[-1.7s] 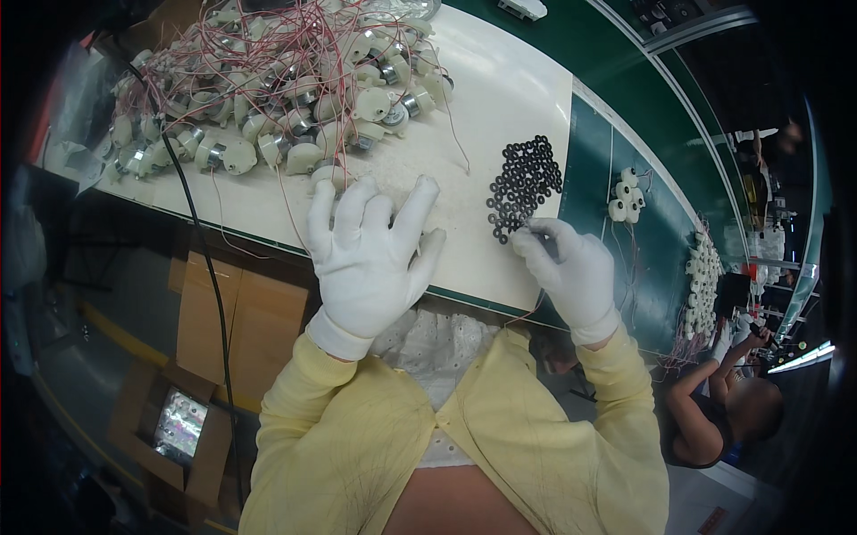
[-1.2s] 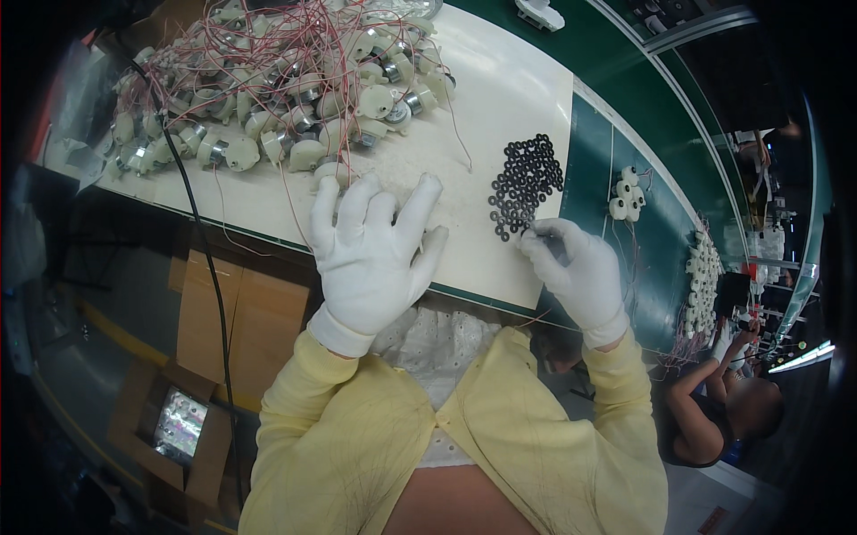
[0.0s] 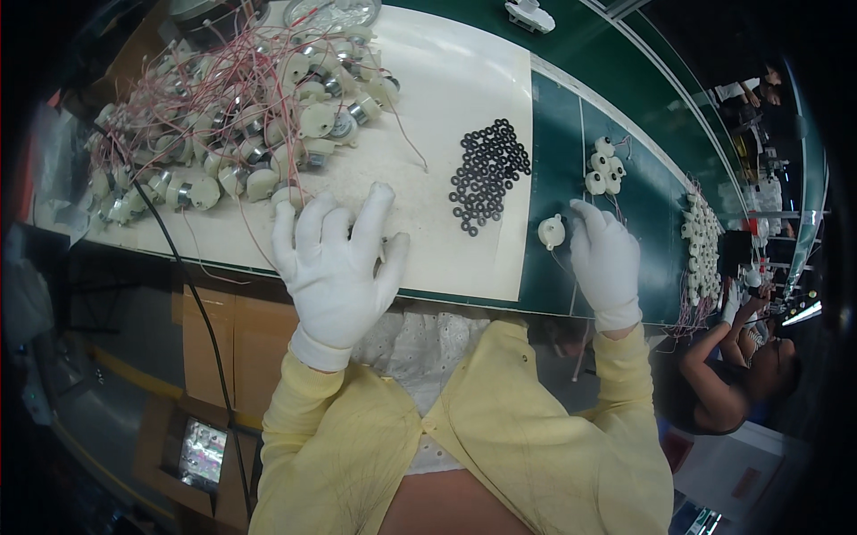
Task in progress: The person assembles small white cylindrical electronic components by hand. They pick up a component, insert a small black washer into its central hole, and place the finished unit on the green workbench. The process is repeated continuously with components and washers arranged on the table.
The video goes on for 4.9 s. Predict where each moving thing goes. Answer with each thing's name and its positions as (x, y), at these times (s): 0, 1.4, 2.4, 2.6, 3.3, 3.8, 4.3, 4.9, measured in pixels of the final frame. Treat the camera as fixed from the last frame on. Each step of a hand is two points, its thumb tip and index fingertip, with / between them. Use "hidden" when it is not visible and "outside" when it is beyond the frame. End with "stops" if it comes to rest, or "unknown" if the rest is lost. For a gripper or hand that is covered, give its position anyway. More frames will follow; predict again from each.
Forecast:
white cylindrical motor with red wires: (552, 233) (590, 251) (568, 231) (566, 243) (589, 235) (606, 204) stops
small black washer: hidden (562, 222) (559, 230) (566, 229) (591, 229) (603, 203) (606, 200) hidden
left hand: (395, 237)/(383, 188) (382, 243)/(373, 194) (382, 244)/(373, 192) (382, 244)/(373, 192) (378, 244)/(370, 194) (381, 248)/(372, 199) (364, 259)/(354, 202) (374, 257)/(343, 192)
right hand: (565, 224)/(574, 207) (599, 239)/(581, 234) (564, 235)/(571, 214) (562, 245)/(568, 225) (598, 236)/(610, 219) (598, 219)/(606, 203) (607, 218)/(631, 188) (575, 171)/(576, 125)

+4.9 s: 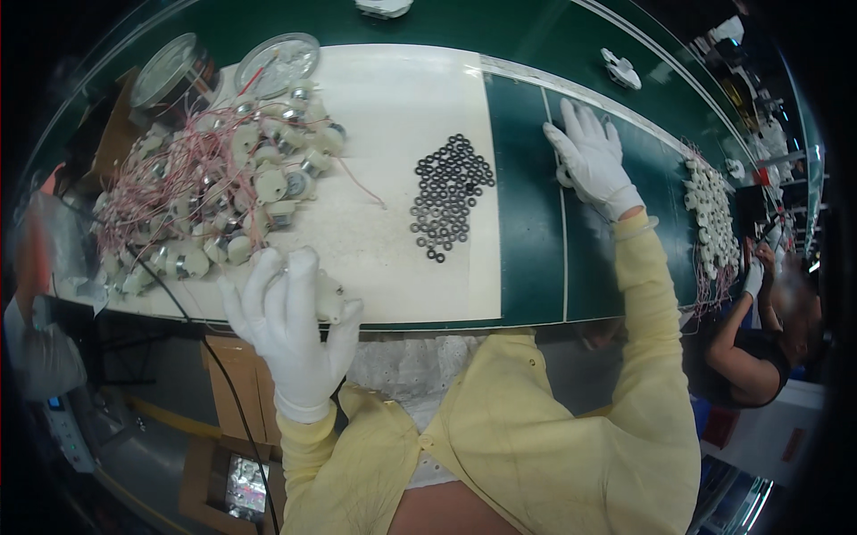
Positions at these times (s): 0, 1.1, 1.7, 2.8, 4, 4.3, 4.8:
white cylindrical motor with red wires: (328, 300) (516, 250) (498, 238) (482, 227) (471, 264) (476, 256) (504, 251)
white cylindrical motor with red wires: hidden (276, 280) hidden (354, 266) stops
left hand: (349, 297)/(302, 247) (314, 309)/(298, 283) (335, 269)/(335, 235) (356, 279)/(336, 231) stops
right hand: (556, 163)/(545, 115) (545, 220)/(499, 205) (508, 237)/(506, 211) (502, 223)/(487, 209) (479, 262)/(487, 249) (484, 245)/(490, 237) (554, 206)/(551, 176)

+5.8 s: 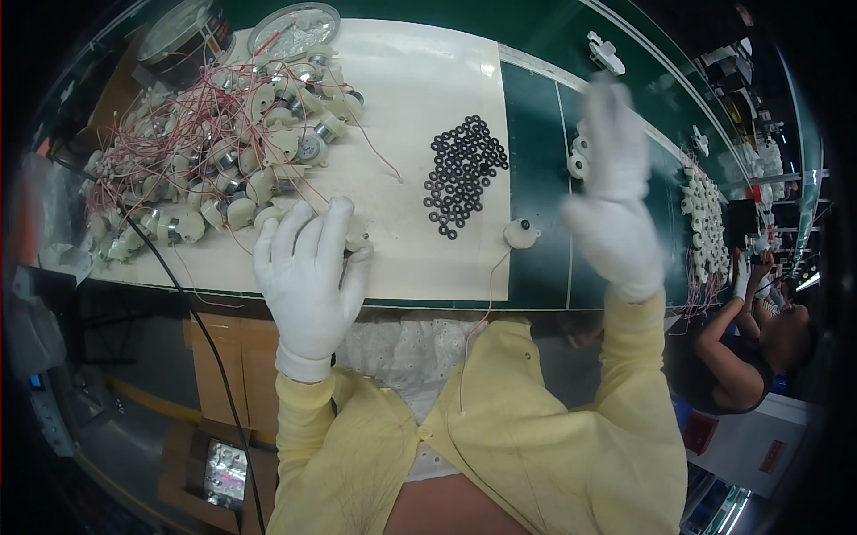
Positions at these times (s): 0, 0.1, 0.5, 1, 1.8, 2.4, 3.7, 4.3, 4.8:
white cylindrical motor with red wires: (521, 234) (521, 234) (593, 205) (642, 185) (606, 133) stops
white cylindrical motor with red wires: (356, 238) (356, 238) (356, 236) (346, 238) (370, 231) (583, 281) (532, 228) stops
left hand: (360, 250)/(343, 198) (360, 250)/(344, 199) (358, 250)/(344, 199) (351, 249)/(338, 201) (408, 251)/(335, 164) (463, 145)/(459, 86) (404, 154)/(408, 117) (470, 197)/(473, 156) (476, 193)/(480, 155)
right hand: (523, 208)/(571, 90) (550, 221)/(608, 89) (512, 234)/(541, 158) (632, 194)/(630, 168) (633, 146)/(635, 99) (569, 289)/(550, 225) (523, 235)/(533, 206) (528, 231)/(532, 204) (533, 233)/(535, 208)

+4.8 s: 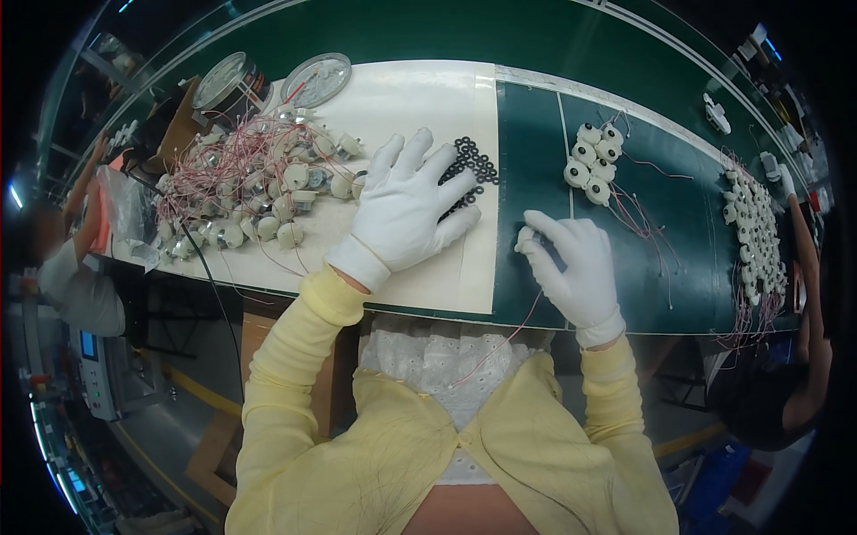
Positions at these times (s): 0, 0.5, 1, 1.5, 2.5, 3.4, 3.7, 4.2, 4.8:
white cylindrical motor with red wires: (528, 241) (530, 246) (530, 247) (530, 248) (521, 246) (520, 232) (500, 237) (468, 242) (474, 271)
white cylindrical motor with red wires: hidden hidden hidden (395, 163) hidden (403, 271) (414, 275) stops
left hand: (470, 211)/(471, 174) (450, 189)/(448, 145) (480, 217)/(476, 159) (504, 223)/(508, 166) (408, 211)/(406, 194) (414, 277)/(401, 232) (420, 274)/(409, 248) stops
right hand: (529, 248)/(529, 221) (528, 254)/(532, 229) (530, 252)/(531, 227) (528, 252)/(533, 227) (515, 241)/(519, 221) (525, 230)/(521, 213) (512, 233)/(504, 213) (472, 256)/(467, 232) (478, 282)/(487, 263)

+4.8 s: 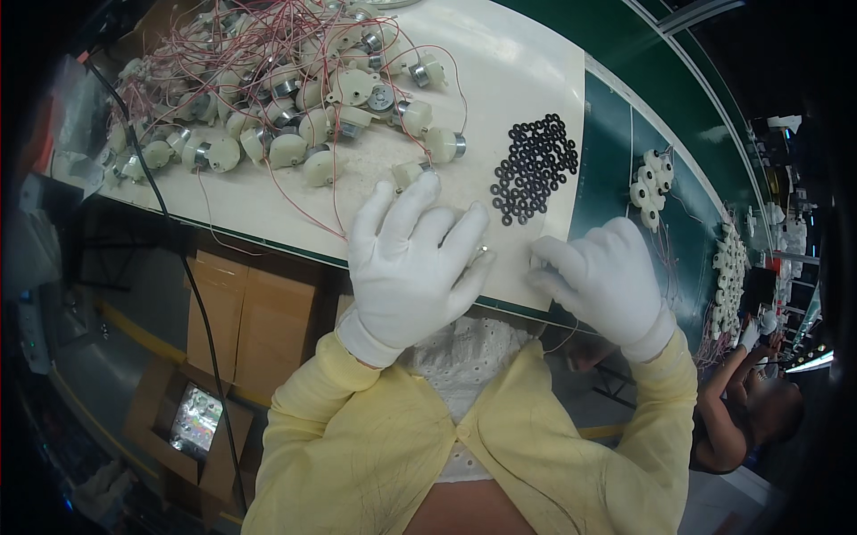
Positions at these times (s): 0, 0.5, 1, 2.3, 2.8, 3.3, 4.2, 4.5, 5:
white cylindrical motor with red wires: (542, 263) (577, 240) (516, 253) (684, 155) (652, 144) (656, 149) hidden hidden hidden
white cylindrical motor with red wires: (475, 251) (472, 255) (464, 251) (446, 248) (447, 249) (451, 257) (589, 241) (575, 241) (566, 205)
white cylindrical motor with red wires: (410, 174) (410, 174) (410, 174) (410, 174) (410, 174) (410, 174) (423, 179) (437, 198) (436, 225)
small black washer: hidden (583, 234) (501, 252) (681, 144) (650, 138) hidden hidden hidden hidden
left hand: (475, 253)/(479, 215) (471, 251)/(475, 215) (460, 248)/(470, 213) (449, 248)/(455, 212) (450, 250)/(455, 214) (452, 258)/(457, 215) (427, 187)/(426, 151) (435, 215)/(442, 163) (436, 232)/(443, 190)
right hand: (533, 273)/(549, 256) (587, 235)/(586, 216) (575, 233)/(585, 208) (676, 158)/(679, 128) (651, 137)/(637, 122) (664, 128)/(654, 107) (599, 249)/(570, 203) (573, 245)/(568, 207) (570, 208)/(563, 184)

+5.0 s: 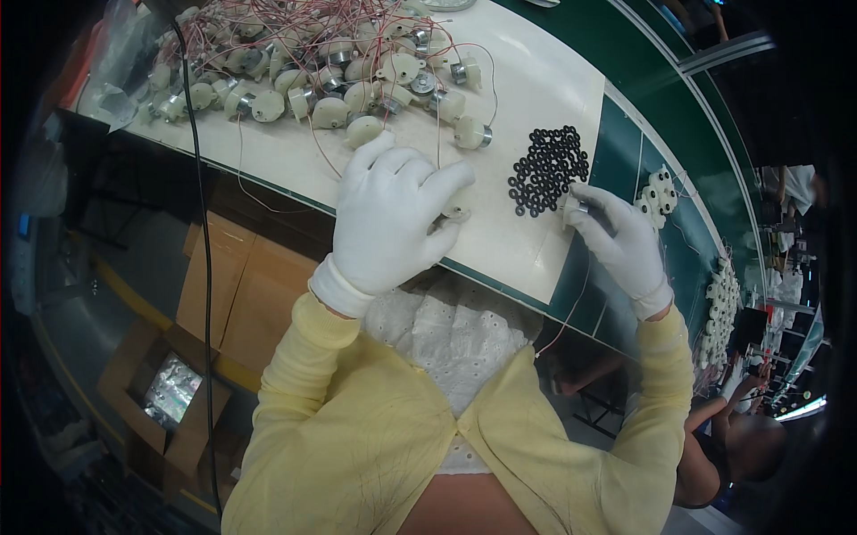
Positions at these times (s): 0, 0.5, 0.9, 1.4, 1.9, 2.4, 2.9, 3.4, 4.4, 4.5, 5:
white cylindrical motor with red wires: (573, 210) (564, 226) (570, 225) (566, 223) (568, 250) (571, 242) (563, 256) (559, 261) (604, 250) (647, 249) (657, 256)
white cylindrical motor with red wires: (453, 209) (459, 200) (458, 204) (458, 204) (455, 205) (455, 205) (455, 204) (453, 205) (432, 203) stops
small black washer: hidden hidden hidden hidden (554, 236) (554, 236) (553, 248) (572, 247) (605, 245) (619, 247) (661, 256)
left hand: (451, 217)/(464, 176) (457, 214)/(465, 173) (456, 219)/(462, 174) (455, 220)/(460, 174) (450, 219)/(459, 174) (451, 218)/(460, 172) (452, 218)/(460, 173) (450, 218)/(459, 172) (440, 214)/(447, 173) stops
right hand: (576, 214)/(572, 192) (562, 231)/(561, 207) (570, 230)/(568, 208) (561, 222)/(568, 206) (566, 254)/(567, 230) (576, 248)/(571, 217) (556, 263)/(566, 243) (551, 266)/(565, 253) (587, 262)/(603, 232) (634, 260)/(646, 232) (646, 261)/(660, 237)

